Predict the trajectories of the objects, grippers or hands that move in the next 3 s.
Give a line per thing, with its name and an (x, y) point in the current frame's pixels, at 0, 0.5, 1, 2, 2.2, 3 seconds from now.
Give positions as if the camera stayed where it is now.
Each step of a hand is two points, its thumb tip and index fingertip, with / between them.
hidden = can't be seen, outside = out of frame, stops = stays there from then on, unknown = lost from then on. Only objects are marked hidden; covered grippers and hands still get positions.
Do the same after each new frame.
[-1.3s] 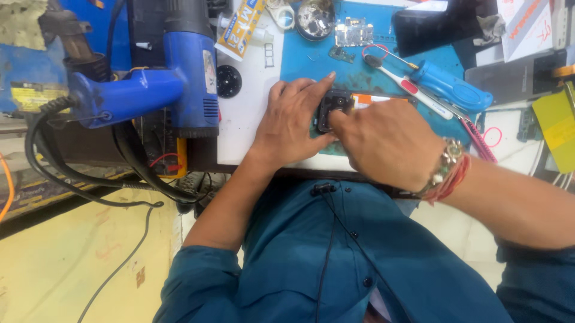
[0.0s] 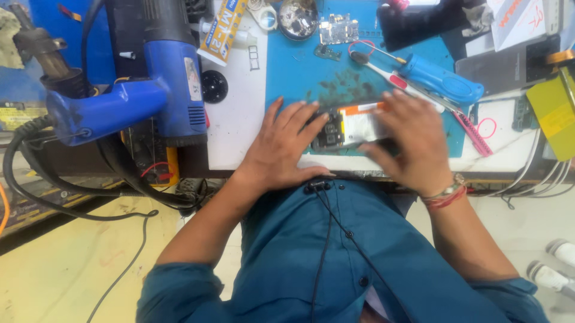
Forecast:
black smartphone with open back and printed screen film: (358, 125) (350, 144) (348, 111) (343, 107) (344, 106) (348, 103)
left hand: (327, 173)/(324, 114) (327, 175)/(318, 138) (339, 117)/(347, 106) (334, 109)/(343, 101) (335, 108)/(344, 103) (339, 104)/(348, 97)
right hand: (368, 143)/(383, 108) (362, 156)/(355, 127) (354, 123)/(352, 105) (364, 112)/(369, 89) (364, 113)/(371, 90) (365, 112)/(363, 91)

